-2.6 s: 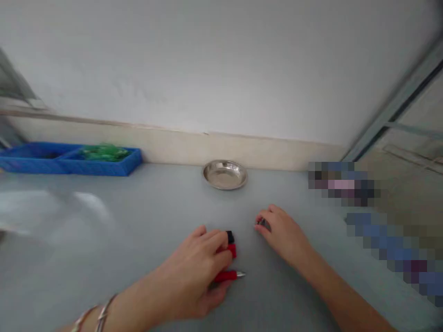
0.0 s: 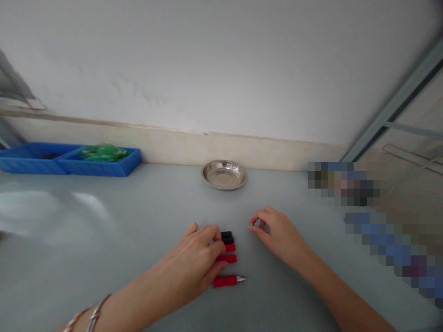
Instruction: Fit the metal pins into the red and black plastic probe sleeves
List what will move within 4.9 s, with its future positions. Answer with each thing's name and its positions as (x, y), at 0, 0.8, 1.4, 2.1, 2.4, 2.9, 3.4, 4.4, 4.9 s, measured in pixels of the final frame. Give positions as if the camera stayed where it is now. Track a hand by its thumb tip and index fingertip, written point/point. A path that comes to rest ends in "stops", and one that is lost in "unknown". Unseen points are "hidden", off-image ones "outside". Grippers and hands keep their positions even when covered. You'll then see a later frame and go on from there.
red probe sleeve: (226, 258) (229, 239) (229, 238) (228, 238) (227, 239) (228, 239) (228, 241) (232, 246) (230, 253)
conical metal pin: (251, 225) (244, 232) (244, 235) (240, 235) (243, 235) (243, 235) (243, 237) (243, 243) (243, 249)
left hand: (223, 262)/(223, 265) (225, 243)/(226, 245) (223, 242)/(226, 245) (223, 242)/(226, 244) (224, 244)/(226, 245) (224, 243)/(226, 245) (224, 244)/(226, 245) (226, 244)/(224, 251) (217, 243)/(220, 247)
right hand: (252, 226)/(251, 226) (239, 237)/(240, 235) (239, 242)/(240, 237) (237, 235)/(239, 246) (235, 241)/(239, 248) (236, 238)/(237, 243) (236, 241)/(238, 247) (235, 248)/(239, 252) (241, 256)/(240, 253)

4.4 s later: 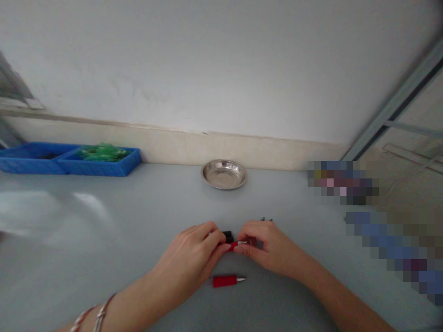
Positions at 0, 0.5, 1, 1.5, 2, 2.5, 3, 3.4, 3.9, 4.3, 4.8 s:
red probe sleeve: (231, 246) (229, 252) (231, 256) (234, 268) stops
red probe sleeve: (229, 248) (229, 248) (229, 248) (227, 250) (226, 251) (226, 249) (226, 249) (225, 249) (226, 247) (228, 242) (229, 237)
conical metal pin: (243, 243) (243, 249) (244, 253) (248, 265) stops
conical metal pin: (263, 219) (263, 219) (263, 219) (263, 219) (263, 219) (263, 219) (263, 219) (262, 221) (263, 223) (254, 218) (244, 232)
left hand: (225, 244)/(224, 251) (216, 243)/(220, 247) (219, 246)/(222, 250) (219, 247)/(223, 253) (219, 251)/(223, 254) (218, 251)/(220, 252) (217, 252)/(220, 252) (218, 252)/(220, 253) (219, 249)/(221, 251) (224, 245)/(224, 247) (223, 243)/(225, 243)
right hand: (235, 248)/(239, 252) (241, 256)/(240, 253) (244, 259)/(241, 256) (248, 242)/(244, 237) (252, 239)/(247, 239) (258, 221)/(253, 223) (262, 221)/(261, 218) (262, 224)/(260, 225) (265, 225)/(260, 227) (252, 220)/(249, 221) (241, 234)/(239, 233)

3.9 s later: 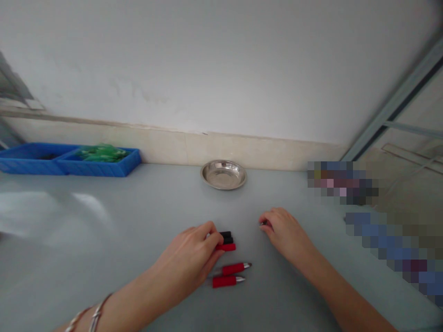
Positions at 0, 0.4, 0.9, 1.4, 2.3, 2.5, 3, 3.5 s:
red probe sleeve: (226, 247) (227, 242) (228, 238) stops
conical metal pin: (262, 223) (253, 218) (243, 232) stops
left hand: (219, 249)/(221, 251) (223, 245)/(224, 247) (222, 243)/(225, 244) (220, 242)/(224, 244) stops
right hand: (264, 226)/(260, 227) (251, 220)/(249, 222) (240, 234)/(239, 233) (240, 238)/(237, 236) (239, 240)/(236, 237) (238, 238)/(235, 237) (237, 239)/(236, 239) (239, 239)/(236, 241)

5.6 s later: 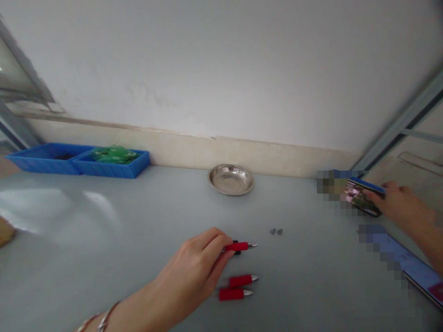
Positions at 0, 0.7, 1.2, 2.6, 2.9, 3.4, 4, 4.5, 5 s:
right hand: (361, 191)/(381, 189) (270, 219)/(266, 218) (245, 249)/(243, 246) (247, 245)/(248, 254) (243, 254)/(247, 254) (244, 252)/(246, 251) (245, 250)/(250, 251) (248, 248)/(252, 257) (251, 240)/(252, 243)

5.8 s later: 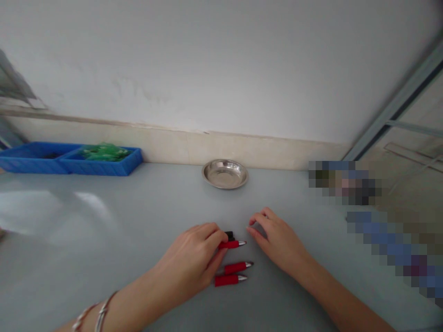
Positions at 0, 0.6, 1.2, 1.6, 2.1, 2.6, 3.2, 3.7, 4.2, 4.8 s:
red probe sleeve: (228, 244) (227, 250) (227, 251) (225, 251) (222, 254) (222, 257) stops
conical metal pin: (242, 243) (240, 250) (240, 251) (238, 251) (236, 254) stops
left hand: (224, 248)/(227, 250) (219, 254)/(225, 254) (222, 253)/(225, 254) (218, 252)/(221, 255) (217, 256)/(217, 259) (220, 257)/(216, 260) (215, 243)/(219, 247) (214, 244)/(218, 244) (213, 245)/(216, 245) (212, 245)/(215, 246)
right hand: (252, 227)/(250, 227) (252, 229)/(249, 230) (252, 230)/(250, 230) (252, 230)/(250, 231) (252, 231)/(250, 231) (252, 230)/(250, 231) (252, 232)/(250, 232) (255, 226)/(250, 224) (262, 220)/(255, 219) (270, 210)/(265, 215)

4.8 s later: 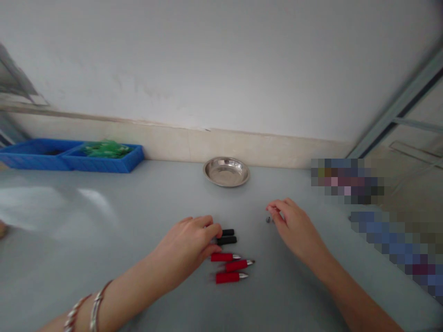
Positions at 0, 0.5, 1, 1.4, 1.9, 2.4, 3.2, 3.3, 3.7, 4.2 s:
conical metal pin: (268, 220) (268, 220) (268, 220) (267, 220) (259, 218) (248, 233) (249, 232) (249, 231) (248, 231) (246, 232)
left hand: (213, 243)/(216, 244) (214, 244)/(216, 243) (217, 247)/(217, 243) (216, 247)/(216, 244) (216, 243)/(216, 242) (225, 246)/(225, 246) (223, 244)/(224, 244) stops
right hand: (272, 208)/(267, 213) (268, 224)/(262, 222) (276, 224)/(262, 223) (277, 224)/(262, 223) (262, 222)/(254, 220) (244, 234)/(248, 230) (244, 236)/(250, 231) (243, 240)/(249, 233) (243, 237)/(247, 232) (245, 233)/(244, 234)

